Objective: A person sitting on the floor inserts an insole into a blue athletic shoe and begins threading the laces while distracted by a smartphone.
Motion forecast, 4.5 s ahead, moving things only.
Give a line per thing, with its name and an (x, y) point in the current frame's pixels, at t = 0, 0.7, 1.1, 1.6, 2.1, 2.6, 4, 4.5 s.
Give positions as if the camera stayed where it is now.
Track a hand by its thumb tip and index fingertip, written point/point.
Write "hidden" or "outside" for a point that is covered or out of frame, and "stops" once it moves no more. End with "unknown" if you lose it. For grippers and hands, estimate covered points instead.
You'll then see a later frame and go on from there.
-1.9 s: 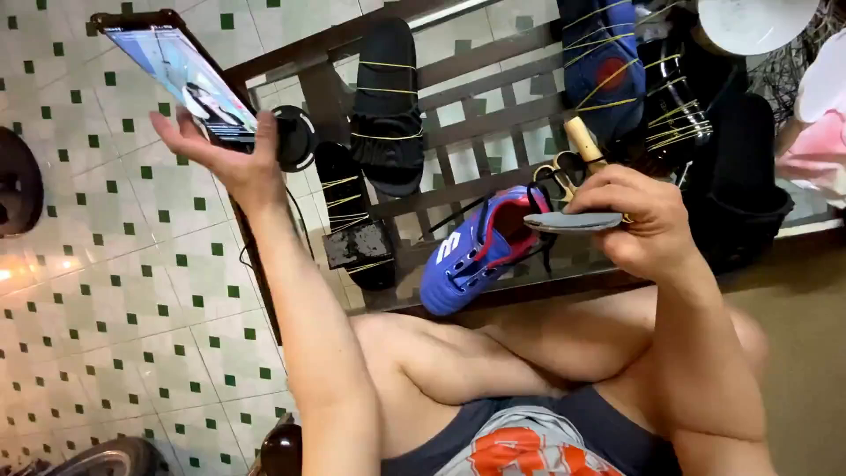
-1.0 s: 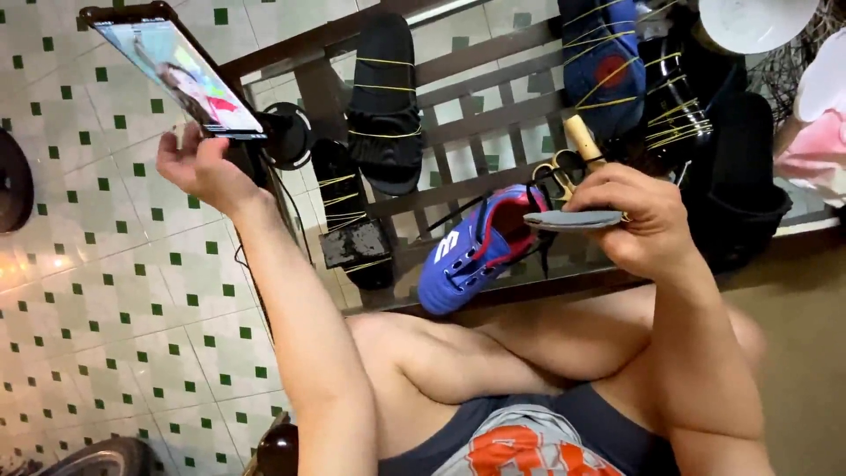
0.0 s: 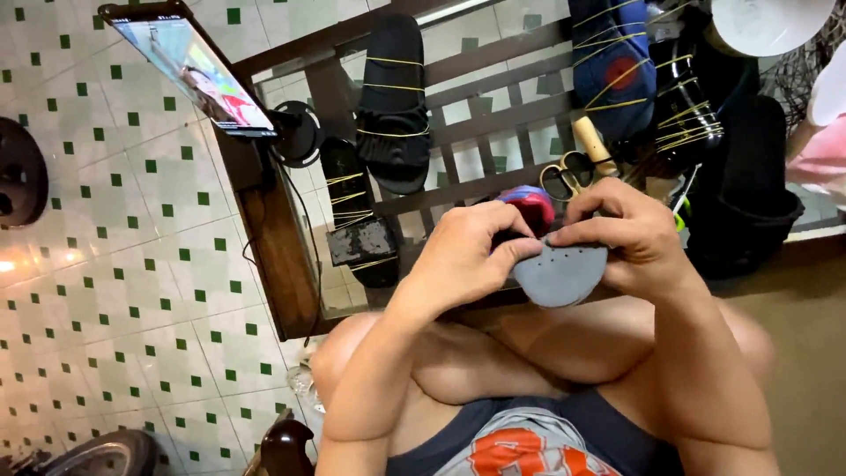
gray perforated insole: (560, 270) (567, 273) (571, 280) (552, 284) (559, 283) (579, 205) (561, 204) (588, 189)
black shoelace: hidden hidden (509, 241) (491, 232) (476, 225) (542, 226) (534, 218) (536, 212)
left hand: (536, 242)/(532, 241) (530, 247)/(526, 262) (469, 213)/(469, 238) (539, 257)/(545, 245) (411, 177)/(425, 199) (502, 192)/(514, 193) (527, 218)/(522, 219) (553, 214)/(546, 200)
right hand: (557, 241)/(556, 240) (570, 241)/(558, 253) (575, 259)/(566, 264) (551, 269)/(549, 255) (563, 256)/(553, 261) (588, 196)/(596, 167) (569, 203)/(570, 211) (595, 186)/(590, 194)

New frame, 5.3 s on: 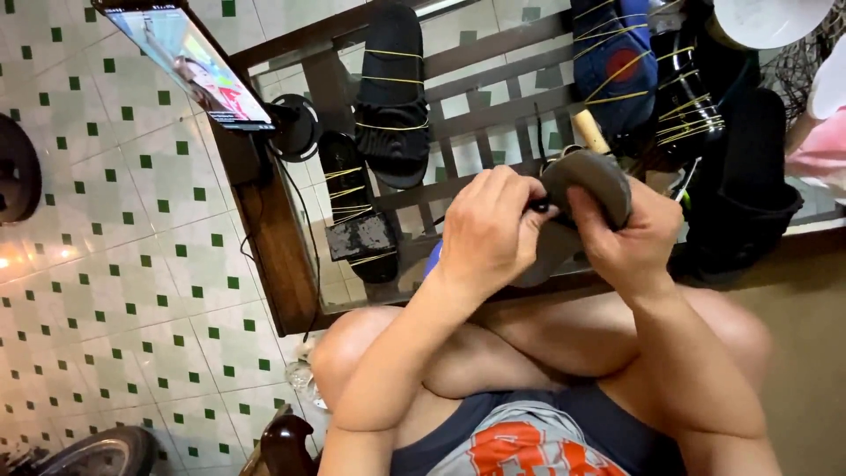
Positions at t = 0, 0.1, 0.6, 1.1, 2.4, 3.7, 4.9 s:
gray perforated insole: (571, 201) (567, 205) (588, 189) (586, 190) (600, 183) (625, 241) (546, 279)
black shoelace: (541, 204) (543, 205) (555, 219) (554, 218) (551, 223) (571, 251) (555, 236)
left hand: (544, 206)/(536, 200) (534, 200)/(536, 200) (563, 239)/(560, 218) (558, 248)/(561, 229) (549, 315)/(533, 319) (566, 261)/(577, 239) (553, 226)/(527, 245)
right hand: (583, 185)/(585, 189) (572, 186)/(576, 195) (592, 181)/(596, 192) (593, 177)/(609, 210) (625, 155)/(634, 191) (653, 262)/(640, 263) (560, 250)/(561, 238)

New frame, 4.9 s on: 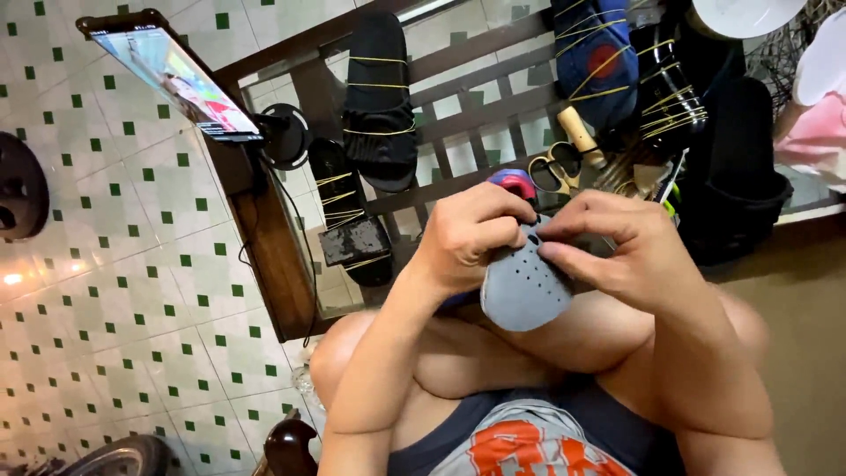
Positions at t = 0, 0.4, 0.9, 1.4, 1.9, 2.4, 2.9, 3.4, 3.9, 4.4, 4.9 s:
gray perforated insole: (527, 278) (540, 264) (555, 282) (584, 259) (590, 257) (592, 258) (593, 256) stops
black shoelace: (534, 235) (530, 212) (547, 238) (579, 220) (584, 218) (586, 216) (586, 215) hidden hidden hidden hidden
left hand: (530, 225)/(506, 245) (514, 226)/(518, 255) (512, 238)/(514, 255) (181, 84)/(64, 75) (190, 84)/(92, 46) (178, 77)/(90, 47) (151, 85)/(90, 52) (142, 90)/(102, 54) (215, 74)/(103, 44) (198, 84)/(105, 48) (161, 95)/(109, 59)
right hand: (541, 248)/(541, 237) (537, 239)/(547, 246) (548, 234)/(553, 239) (590, 220)/(588, 222) (595, 220)/(593, 221) (596, 218)/(595, 223) stops

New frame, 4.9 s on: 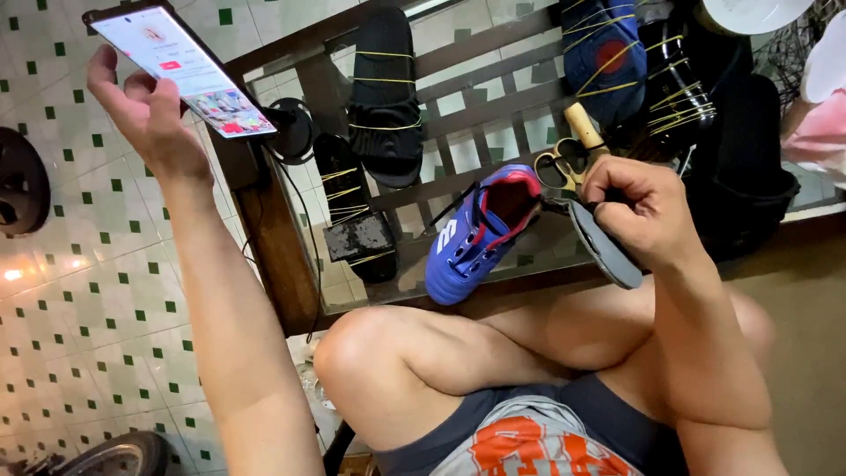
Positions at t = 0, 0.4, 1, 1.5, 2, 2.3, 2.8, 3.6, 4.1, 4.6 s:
left hand: (166, 87)/(115, 49) (137, 76)/(113, 46) (107, 72)/(105, 46) (164, 108)/(167, 75) (254, 92)/(137, 61) (229, 97)/(143, 63) (210, 106)/(142, 70) (198, 105)/(168, 74) (137, 97)/(168, 76) (180, 87)/(165, 77)

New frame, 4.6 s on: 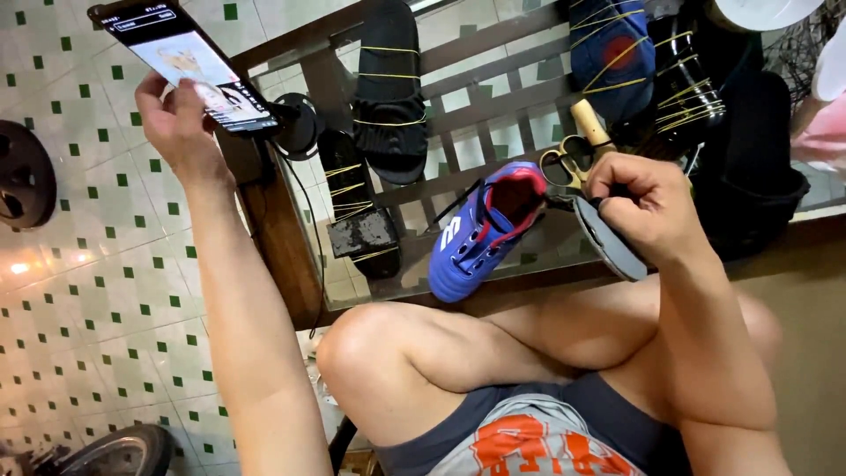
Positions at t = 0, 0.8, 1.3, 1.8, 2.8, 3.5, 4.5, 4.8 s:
gray perforated insole: (609, 239) (576, 268) (566, 252) (569, 250) (556, 272) (551, 224) (555, 239) (551, 245)
black shoelace: hidden hidden (551, 214) (564, 210) (553, 227) (540, 238) (540, 253) (536, 255)
left hand: (186, 81)/(170, 71) (527, 239)/(578, 221) (527, 218)/(540, 224) (514, 223)/(540, 232) (510, 237)/(538, 244) (530, 211)/(521, 205) (541, 223)/(534, 215) (537, 227)/(533, 218)
right hand: (612, 206)/(608, 208) (573, 210)/(578, 226) (564, 211)/(555, 220) (573, 191)/(575, 199) (564, 215)/(572, 227) (552, 234)/(539, 211) (550, 235)/(547, 242) (544, 244)/(548, 247)

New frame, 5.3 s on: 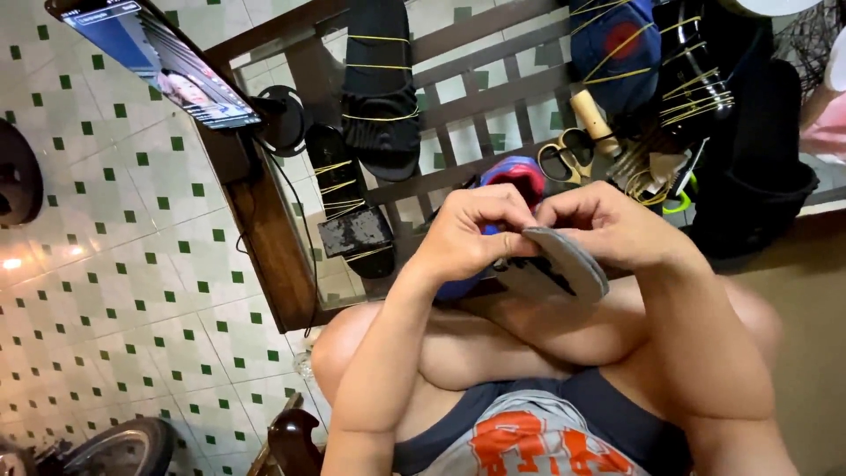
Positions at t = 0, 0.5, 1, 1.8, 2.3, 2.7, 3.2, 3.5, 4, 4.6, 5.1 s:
gray perforated insole: (555, 263) (536, 272) (533, 197) (529, 205) (521, 198) (518, 197) (489, 211) (451, 245) (526, 181) (534, 184) (533, 186)
black shoelace: (545, 271) (584, 206) (520, 210) (534, 201) (536, 202) (528, 202) (507, 217) (493, 227) (520, 197) (524, 197) (517, 230)
left hand: (546, 245)/(540, 236) (518, 255)/(516, 248) (500, 188)/(495, 172) (544, 209)/(533, 188) (530, 204)/(524, 203) (514, 192)/(507, 202) (487, 201)/(497, 173) (488, 216)/(478, 221) (499, 207)/(499, 189) (509, 186)/(507, 197) (511, 196)/(513, 202)
right hand: (539, 241)/(540, 255) (640, 136)/(641, 151) (552, 204)/(545, 176) (571, 184)/(551, 204) (566, 189)/(542, 202) (556, 184)/(542, 204) (520, 249)/(518, 233) (498, 294)/(500, 291) (548, 190)/(557, 159) (568, 169)/(589, 131) (539, 185)/(539, 192)

